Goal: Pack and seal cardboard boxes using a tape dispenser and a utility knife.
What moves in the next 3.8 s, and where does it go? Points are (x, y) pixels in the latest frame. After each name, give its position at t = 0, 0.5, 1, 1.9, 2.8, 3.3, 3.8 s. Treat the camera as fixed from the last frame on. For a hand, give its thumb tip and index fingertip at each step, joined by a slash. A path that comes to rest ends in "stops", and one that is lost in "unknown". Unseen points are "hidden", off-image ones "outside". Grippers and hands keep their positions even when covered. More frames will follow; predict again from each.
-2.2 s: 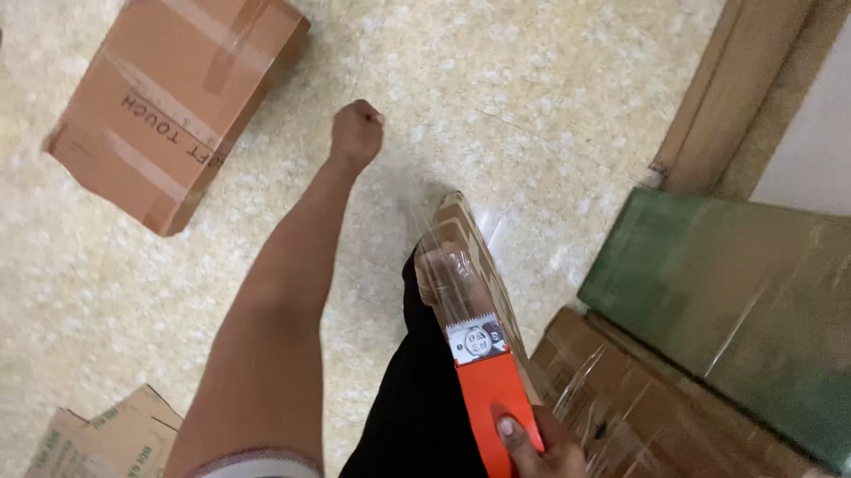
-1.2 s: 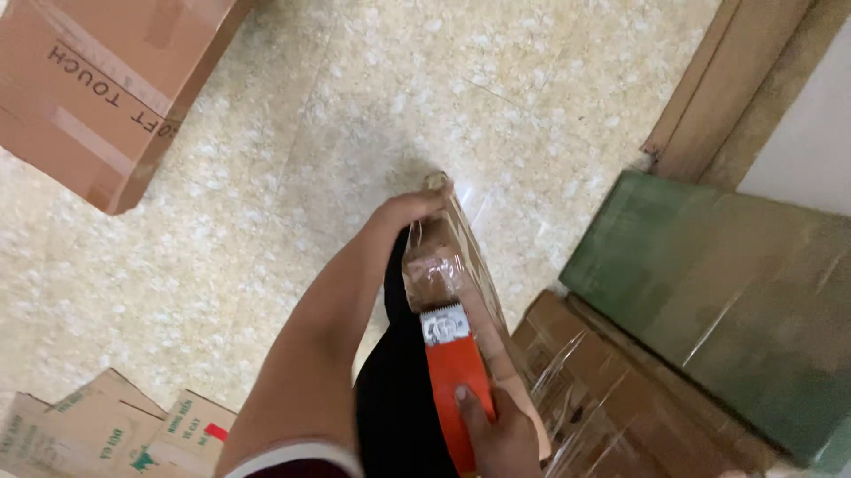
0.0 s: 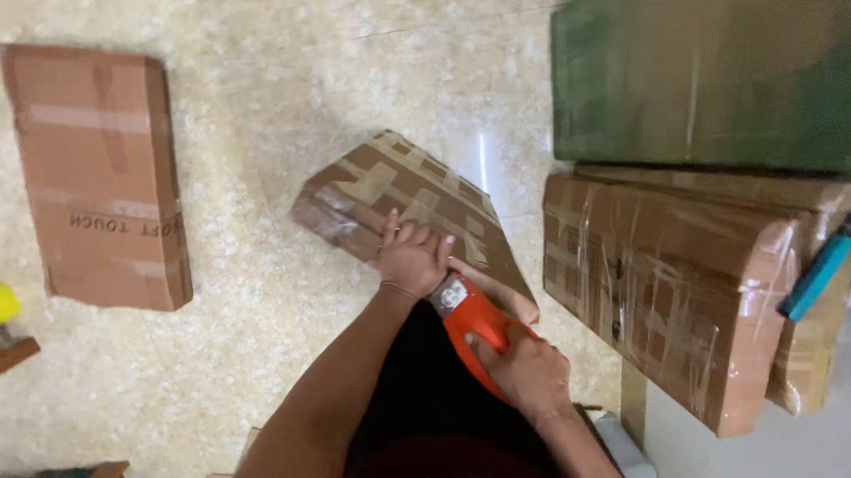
orange tape dispenser with yellowish tape roll: (479, 332) (581, 379) (568, 371) (555, 295) (566, 290) (586, 311) hidden
flat cardboard box heavily wrapped in tape: (406, 212) (469, 229) (532, 230) (627, 231) (465, 218) (515, 216) (458, 212)
left hand: (449, 238)/(435, 234) (459, 234)/(446, 236) (539, 302)/(532, 289) (546, 301)/(539, 284) (481, 272)/(476, 252) (533, 265)/(522, 234) (522, 253)/(513, 226)
right hand: (472, 341)/(509, 330) (581, 400)/(602, 385) (578, 403)/(586, 362) (559, 315)/(560, 296) (569, 302)/(567, 305) (579, 296)/(574, 313) unknown

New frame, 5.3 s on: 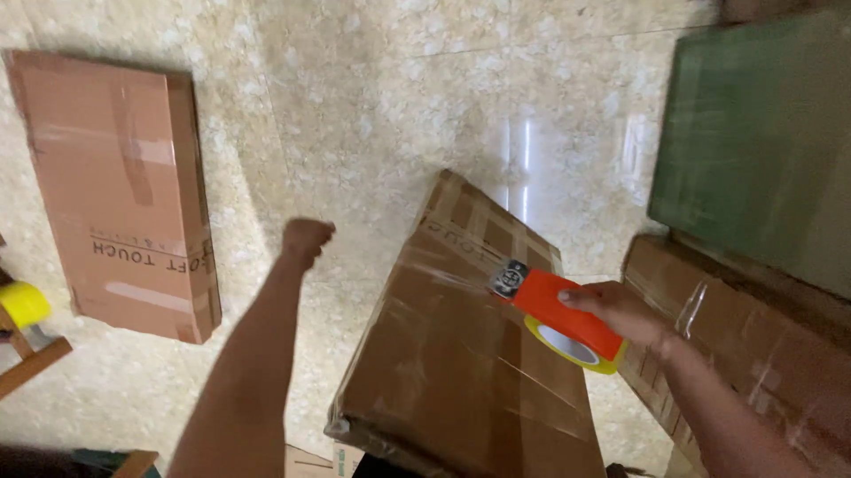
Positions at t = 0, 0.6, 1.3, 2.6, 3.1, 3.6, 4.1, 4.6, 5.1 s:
orange tape dispenser with yellowish tape roll: (561, 316) (543, 318) (561, 328) (628, 452) outside (569, 299) (458, 316) (426, 319) (475, 302)
flat cardboard box heavily wrapped in tape: (465, 339) (447, 321) (502, 358) (703, 358) outside outside (678, 159) (701, 194) (672, 128)
left hand: (335, 228)/(332, 241) (349, 272)/(350, 277) (380, 384)/(365, 366) outside (604, 415)/(712, 303) (623, 39)/outside outside outside outside
right hand: (565, 301)/(566, 311) (541, 294)/(544, 315) (564, 300)/(553, 316) (653, 434)/(625, 437) (742, 464)/(692, 460) (619, 306)/(579, 298) (488, 318)/(462, 313) (456, 318)/(428, 320) (496, 275)/(474, 284)

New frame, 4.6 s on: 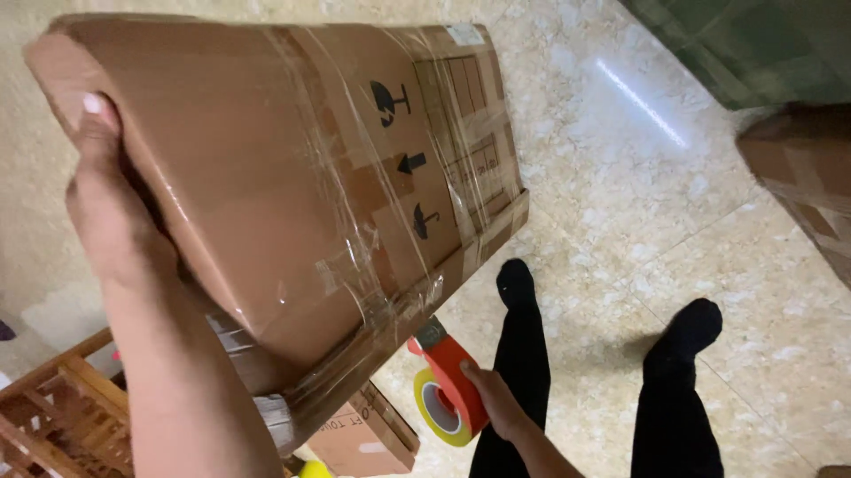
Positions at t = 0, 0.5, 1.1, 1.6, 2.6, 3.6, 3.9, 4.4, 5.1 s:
orange tape dispenser with yellowish tape roll: (447, 385) (456, 344) (462, 333) (731, 418) outside outside outside outside outside
flat cardboard box heavily wrapped in tape: (306, 199) (287, 170) (351, 105) (451, 155) (499, 363) (491, 357) (487, 311) (577, 413) (609, 406)
left hand: (89, 97)/(133, 94) (66, 57)/(109, 109) outside (486, 129)/(350, 33) (480, 446)/(541, 433) (488, 334)/(506, 328) (480, 312)/(465, 308) outside/(601, 381) (647, 471)/(683, 431)
right hand: (470, 365)/(455, 383) (449, 308)/(448, 328) (450, 319)/(477, 336) (752, 424)/(755, 450) outside outside outside outside outside

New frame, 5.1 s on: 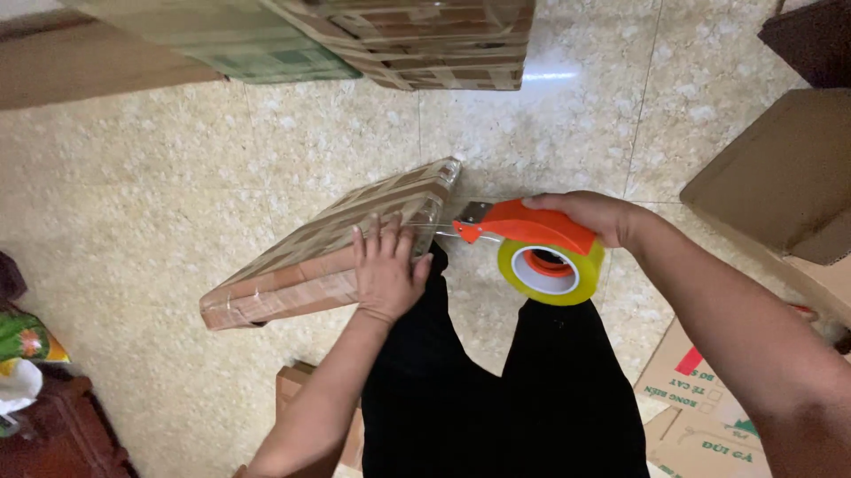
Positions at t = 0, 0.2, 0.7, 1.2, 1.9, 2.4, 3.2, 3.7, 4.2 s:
orange tape dispenser with yellowish tape roll: (539, 246) (529, 241) (511, 251) (448, 294) (400, 298) (370, 319) (389, 350) (444, 341) (428, 333)
flat cardboard box heavily wrapped in tape: (339, 252) (337, 240) (355, 210) (372, 203) (360, 210) (334, 242) (272, 278) (271, 267) (287, 293)
left hand: (427, 259)/(410, 224) (422, 246)/(408, 211) (405, 204)/(407, 188) (403, 186)/(408, 176) (410, 174)/(409, 153) (343, 263)/(300, 196) (170, 295)/(102, 326) (118, 273)/(78, 312) (142, 348)/(159, 343)
right hand: (529, 204)/(518, 221) (524, 196)/(510, 214) (519, 206)/(500, 225) (482, 258)/(455, 260) (448, 282)/(412, 283) (408, 294)/(379, 294) (391, 320)/(394, 342) (446, 312)/(445, 332) (425, 303)/(432, 325)

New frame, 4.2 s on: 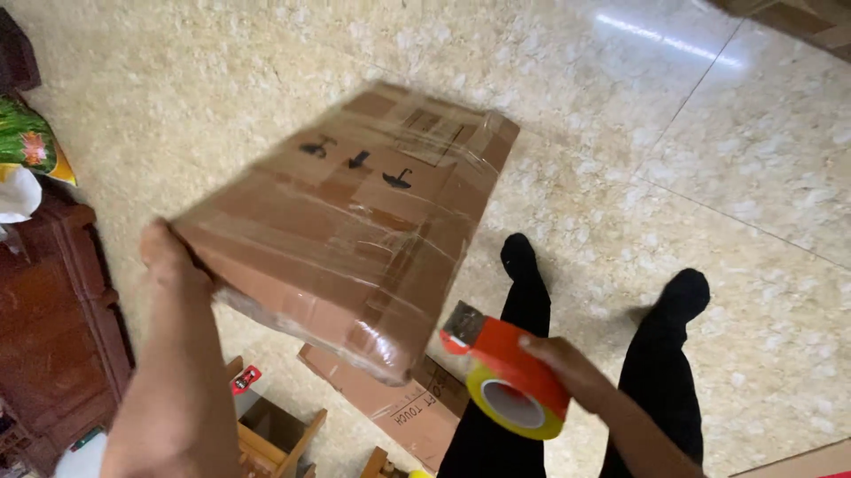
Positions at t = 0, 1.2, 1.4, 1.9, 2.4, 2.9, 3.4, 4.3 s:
orange tape dispenser with yellowish tape roll: (511, 374) (490, 309) (467, 285) (392, 341) (361, 322) (386, 304) (347, 417) (349, 408)
flat cardboard box heavily wrapped in tape: (352, 226) (315, 247) (289, 221) (269, 202) (242, 183) (329, 202) (339, 199) (311, 199)
left hand: (166, 219)/(187, 216) (379, 348)/(357, 292) (350, 289)/(311, 211) (315, 247)/(273, 154) (310, 204)/(251, 90) (303, 153)/(199, 103) (298, 134)/(191, 93) (292, 138)/(175, 115)
right hand: (526, 339)/(515, 363) (485, 267)/(479, 282) (483, 242)/(462, 253) (433, 319)/(406, 322) (395, 284)/(379, 296) (421, 274)/(400, 271) (378, 392)/(364, 393) (345, 371)/(337, 397)

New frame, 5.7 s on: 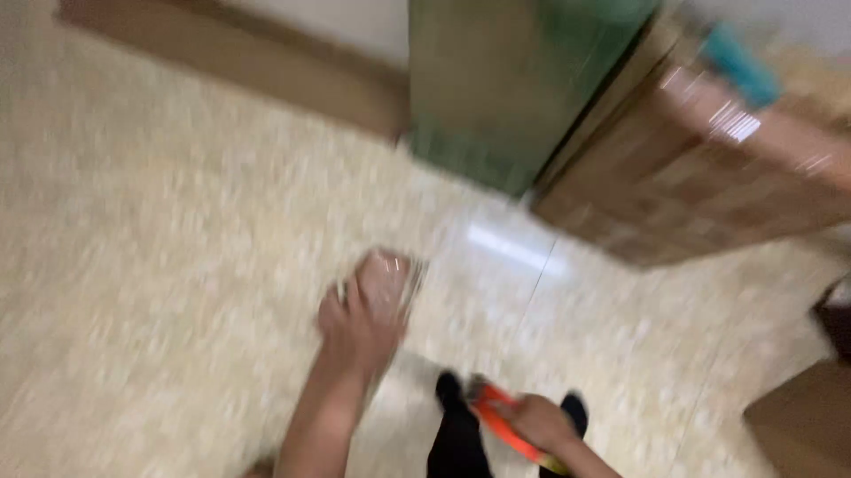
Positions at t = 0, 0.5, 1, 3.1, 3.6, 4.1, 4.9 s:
orange tape dispenser with yellowish tape roll: (509, 422) (700, 396) (748, 305) hidden hidden hidden hidden
flat cardboard box heavily wrapped in tape: (379, 312) (394, 288) (426, 211) (395, 272) stops
left hand: (400, 322)/(356, 275) (402, 332)/(361, 275) (463, 208)/(487, 138) unknown
right hand: (493, 405)/(519, 425) (724, 393)/(722, 417) (766, 316)/(752, 332) (444, 393)/(440, 372) outside/(303, 458) outside outside

